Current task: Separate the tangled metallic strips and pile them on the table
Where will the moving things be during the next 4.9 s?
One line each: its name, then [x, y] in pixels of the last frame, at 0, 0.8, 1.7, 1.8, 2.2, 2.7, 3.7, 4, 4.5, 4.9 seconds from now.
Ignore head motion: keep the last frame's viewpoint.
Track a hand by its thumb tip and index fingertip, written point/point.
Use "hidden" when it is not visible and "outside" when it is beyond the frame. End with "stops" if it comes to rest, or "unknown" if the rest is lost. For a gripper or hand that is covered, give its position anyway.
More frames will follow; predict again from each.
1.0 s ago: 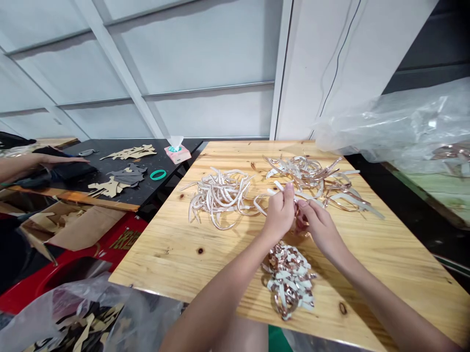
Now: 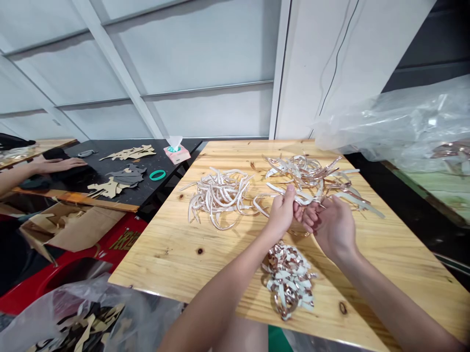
left hand: [293, 185]/[297, 209] [304, 193]/[302, 217] [307, 195]/[306, 220] [307, 195]/[306, 220] [304, 197]/[301, 221] [301, 192]/[303, 219] [307, 192]/[302, 214] [304, 186]/[298, 208] [297, 183]/[291, 209] [310, 195]/[309, 219]
right hand: [327, 194]/[320, 208] [299, 203]/[302, 216] [301, 204]/[306, 219] [301, 205]/[306, 219] [299, 209]/[302, 219] [303, 204]/[306, 218] [307, 201]/[312, 214] [318, 197]/[331, 210] [304, 200]/[306, 214] [314, 199]/[314, 212]

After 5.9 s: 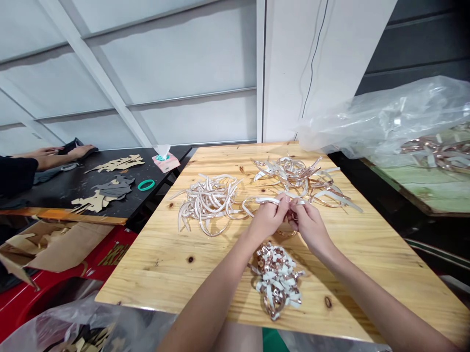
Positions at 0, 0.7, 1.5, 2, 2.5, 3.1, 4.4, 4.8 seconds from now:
rose-gold metallic strip with white backing: [286, 201] [287, 204] [285, 202] [278, 201] [279, 198] [267, 194] [256, 188] [259, 190]
left hand: [289, 198]/[289, 212] [293, 204]/[293, 229] [282, 202]/[281, 218] [278, 197]/[276, 212] [281, 196]/[281, 213] [259, 182]/[264, 202] [252, 184]/[258, 205] [257, 185]/[260, 208]
right hand: [288, 203]/[294, 216] [302, 198]/[308, 207] [309, 190]/[299, 193] [286, 203]/[286, 217] [287, 202]/[287, 218] [283, 205]/[280, 218] [264, 252]/[277, 258] [277, 229]/[293, 241]

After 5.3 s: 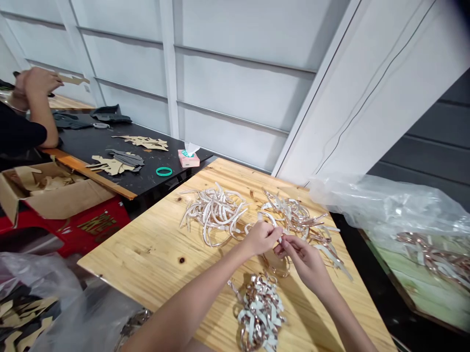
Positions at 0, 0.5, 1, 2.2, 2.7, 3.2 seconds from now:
rose-gold metallic strip with white backing: [281, 240] [282, 249] [280, 249] [282, 252] [279, 253] [280, 256]
left hand: [282, 228]/[272, 246] [285, 237]/[274, 252] [283, 238]/[271, 252] [284, 242]/[273, 253] [281, 243]/[272, 249] [285, 249]/[275, 255]
right hand: [284, 244]/[279, 246] [285, 250]/[280, 256] [284, 251]/[279, 260] [286, 251]/[280, 262] [278, 254]/[277, 264] [278, 264]/[279, 270]

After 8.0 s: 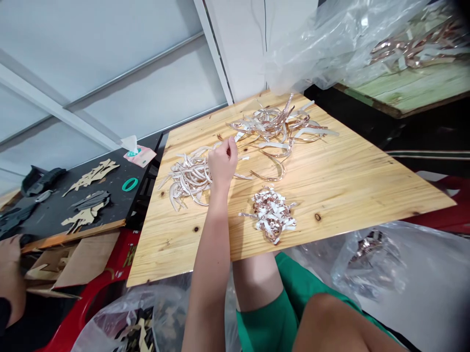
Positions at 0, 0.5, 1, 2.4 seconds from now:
rose-gold metallic strip with white backing: [253, 172] [255, 173] [259, 174] [262, 179]
left hand: [234, 138]/[238, 152] [239, 140]/[241, 156] [236, 143]/[236, 156] [270, 312]/[276, 315]

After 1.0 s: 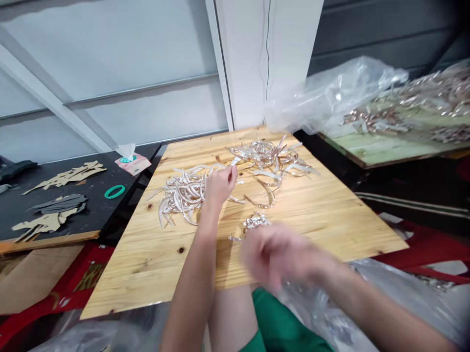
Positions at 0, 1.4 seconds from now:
left hand: [237, 168]/[235, 179] outside

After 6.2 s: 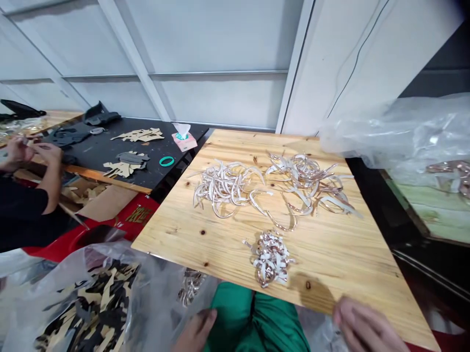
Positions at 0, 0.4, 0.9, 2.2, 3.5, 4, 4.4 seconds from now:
rose-gold metallic strip with white backing: [272, 219] [267, 224] [284, 214] [287, 207] [280, 187] [272, 192] [266, 208]

